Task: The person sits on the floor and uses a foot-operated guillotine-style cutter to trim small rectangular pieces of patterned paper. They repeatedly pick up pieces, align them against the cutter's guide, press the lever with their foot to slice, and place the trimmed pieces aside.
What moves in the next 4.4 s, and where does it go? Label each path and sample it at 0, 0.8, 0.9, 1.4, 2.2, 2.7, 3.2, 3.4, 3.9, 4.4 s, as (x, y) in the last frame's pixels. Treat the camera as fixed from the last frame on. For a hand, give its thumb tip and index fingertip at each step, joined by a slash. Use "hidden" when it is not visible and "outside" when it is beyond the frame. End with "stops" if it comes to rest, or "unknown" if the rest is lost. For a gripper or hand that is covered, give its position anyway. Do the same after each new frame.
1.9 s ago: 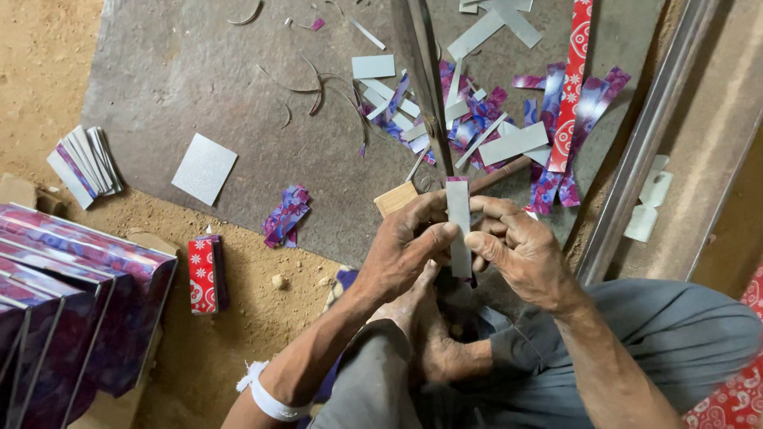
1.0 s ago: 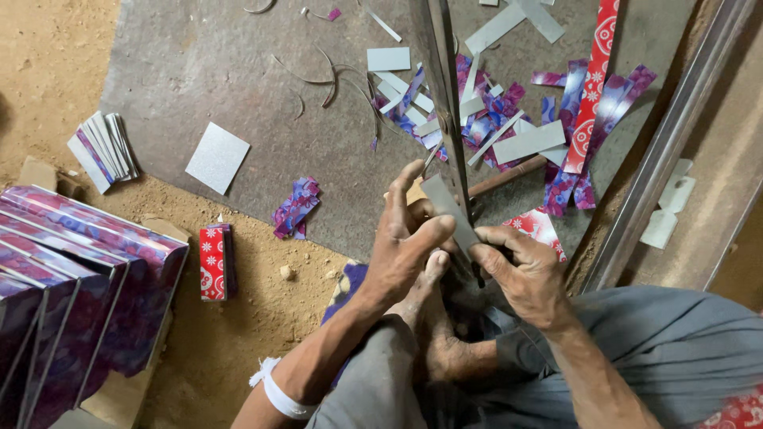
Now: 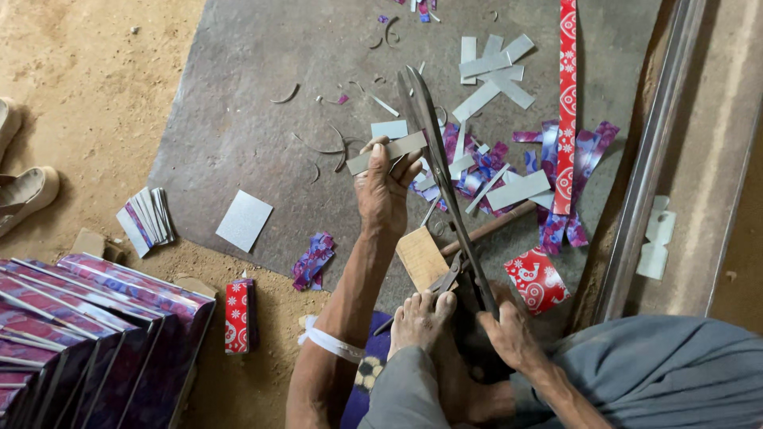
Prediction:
grey rectangular template strip: (386, 153) (339, 228) (327, 249) (307, 261) (294, 270) (297, 264) (464, 243) (493, 255) (475, 258) (461, 250)
large metal shears: (445, 179) (442, 166) (440, 158) stops
wide purple floral paper piece: hidden hidden hidden hidden hidden (477, 118) (544, 225) (531, 260) (501, 260) (486, 246)
left hand: (374, 150)/(383, 140) (340, 217)/(336, 203) (326, 241)/(317, 226) (316, 259)/(301, 244) (292, 258)/(288, 260) (284, 253)/(287, 249) (449, 237)/(454, 208) (489, 239)/(493, 210) (465, 249)/(467, 219) (453, 257)/(446, 214)
right hand: (479, 310)/(479, 282) (484, 286)/(492, 265) (490, 270)/(494, 250) (483, 175)/(474, 160) (467, 144)/(479, 116) (489, 119)/(508, 122) (572, 178)/(578, 160) (554, 212)/(555, 195) (508, 228)/(514, 212) (475, 284)/(482, 271)

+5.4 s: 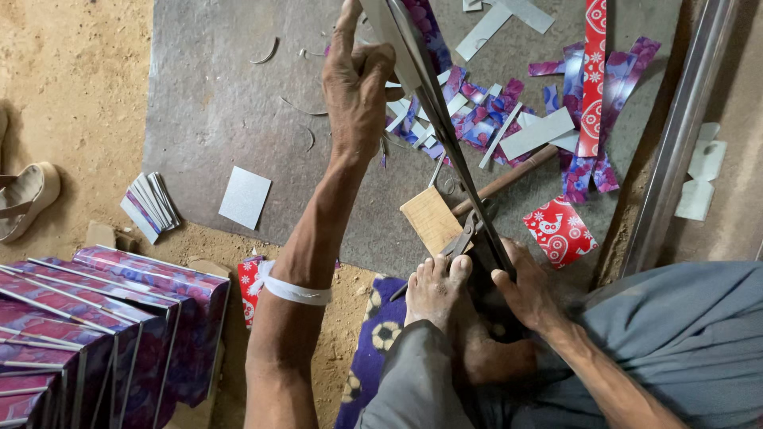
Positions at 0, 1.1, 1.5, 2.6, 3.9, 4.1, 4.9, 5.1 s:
grey rectangular template strip: (391, 38) (406, 84) (398, 118) (309, 235) outside outside (393, 63) (393, 62)
large metal shears: (445, 131) (444, 133) (438, 124) (461, 118) (446, 128) (446, 139) (443, 138) (440, 131)
wide purple floral paper piece: (423, 33) (438, 68) (450, 57) (479, 35) outside outside (403, 51) (404, 50)
left hand: (386, 54)/outside (407, 99)/(381, 52) (389, 138)/(385, 106) (303, 234)/(310, 228) outside outside (389, 67)/(362, 18) (392, 70)/(363, 24)
right hand: (492, 266)/(496, 234) (478, 260)/(478, 246) (488, 247)/(488, 234) (505, 22)/outside (482, 247)/(491, 239) (487, 259)/(491, 229) (484, 265)/(484, 248) (481, 253)/(478, 247)

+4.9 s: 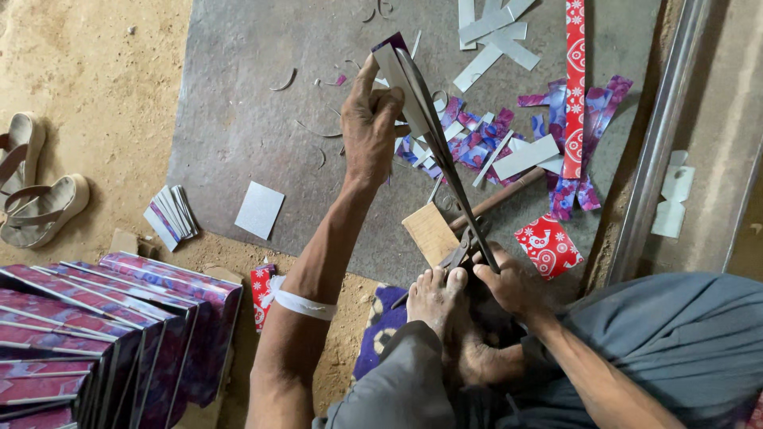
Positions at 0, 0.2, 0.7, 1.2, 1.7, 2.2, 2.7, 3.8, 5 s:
grey rectangular template strip: (401, 91) (400, 90) (423, 135) (365, 168) (318, 239) (355, 229) (478, 216) (374, 37) (401, 79)
wide purple floral paper piece: (409, 81) (410, 80) (422, 131) (369, 198) (334, 242) hidden hidden hidden hidden
purple floral paper strip: hidden hidden hidden hidden hidden (476, 110) (488, 201) (372, 26) (399, 69)
left hand: (397, 95)/(375, 54) (399, 96)/(376, 58) (417, 137)/(402, 101) (361, 174)/(361, 156) (326, 236)/(310, 228) (349, 223)/(356, 215) (469, 209)/(472, 202) (367, 44)/outside (395, 85)/(372, 41)
right hand: (481, 271)/(482, 256) (477, 260)/(476, 254) (471, 268)/(473, 252) (476, 251)/(483, 238) (476, 142)/(474, 118) (489, 113)/(488, 112) (518, 227)/(513, 208) (484, 259)/(489, 255) (476, 254)/(476, 250)

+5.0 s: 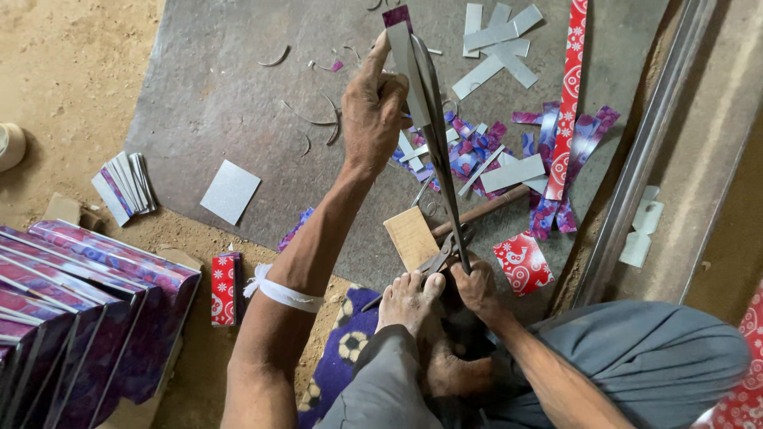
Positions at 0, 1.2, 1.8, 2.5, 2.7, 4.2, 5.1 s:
grey rectangular template strip: (408, 74) (399, 118) (329, 190) (294, 225) (348, 221) (399, 50) (409, 82)
purple floral paper strip: (408, 63) (401, 118) (350, 185) (308, 239) hidden hidden hidden
blue-purple floral paper strip: hidden hidden hidden (457, 153) (467, 155) (407, 48) (415, 80)
left hand: (400, 79)/(383, 29) (378, 113)/(399, 107) (330, 198)/(328, 192) (296, 228)/(298, 226) (343, 220)/(349, 214) (393, 57)/(375, 3) (403, 84)/(388, 39)
right hand: (454, 263)/(454, 259) (457, 286)/(460, 262) (477, 236)/(480, 225) (468, 159)/(468, 151) (479, 177)/(487, 176) (462, 277)/(466, 260) (459, 269)/(459, 269)

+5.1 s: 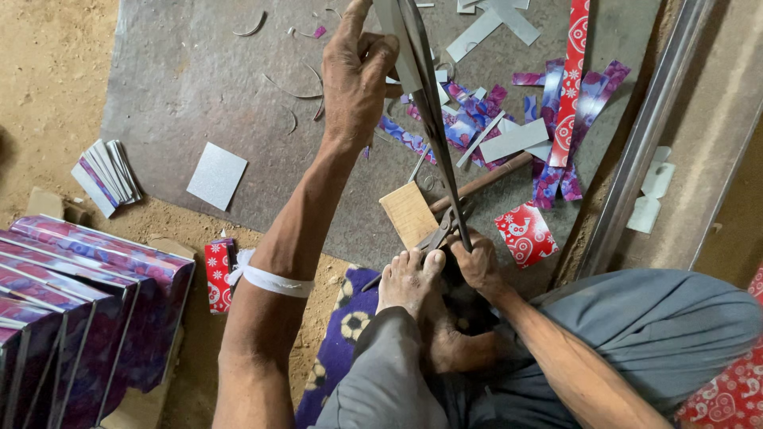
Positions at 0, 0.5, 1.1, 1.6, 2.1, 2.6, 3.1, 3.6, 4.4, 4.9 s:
grey rectangular template strip: (397, 42) (414, 97) (378, 68) (385, 81) (393, 104) (329, 148) (294, 220) (319, 204) (366, 187) (455, 187)
blue-purple floral paper strip: (403, 38) (411, 88) (384, 58) hidden hidden hidden (302, 215) hidden hidden hidden
purple and blue floral paper piece: hidden hidden hidden hidden hidden hidden hidden hidden (478, 117) (468, 176)
left hand: (390, 44)/outside (407, 105)/(392, 54) (358, 83)/(370, 55) (358, 81)/(381, 66) (365, 98)/(388, 88) (331, 161)/(327, 156) (300, 222)/(283, 210) (317, 208)/(325, 205) (360, 189)/(365, 183) (448, 190)/(443, 145)
right hand: (459, 243)/(459, 243) (454, 252)/(455, 234) (457, 253)/(459, 233) (461, 258)/(460, 238) (455, 265)/(462, 226) (470, 231)/(473, 209) (462, 155)/(474, 135) (441, 147)/(453, 127) (484, 132)/(486, 124) (477, 231)/(491, 181)

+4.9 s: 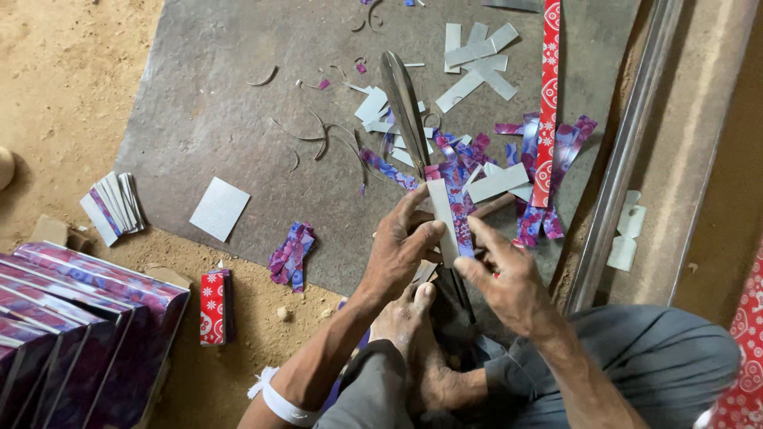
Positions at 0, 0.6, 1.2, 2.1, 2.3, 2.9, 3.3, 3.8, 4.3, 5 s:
grey rectangular template strip: (444, 223) (366, 75) (384, 86) (387, 95) (406, 141) (370, 121) (381, 131) (321, 211) (291, 259) (284, 246)
purple and blue floral paper piece: (455, 212) (377, 60) (392, 69) (396, 78) (403, 133) (380, 116) (351, 164) (322, 212) (300, 250) (300, 252)
left hand: (437, 224)/(433, 184) (351, 90)/(329, 38) (378, 96)/(355, 49) (383, 106)/(365, 60) (399, 150)/(383, 107) (345, 124)/(369, 106) (356, 128)/(383, 117) (313, 213)/(320, 218) (297, 265)/(282, 250) (293, 249)/(288, 246)
right hand: (465, 264)/(477, 218) (449, 278)/(467, 243) (451, 297)/(460, 266) (443, 282)/(443, 267) (443, 288)/(443, 275) (448, 293)/(447, 266) (450, 299)/(450, 284) (461, 250)/(465, 234) (458, 205)/(451, 180) (490, 163)/(490, 148)

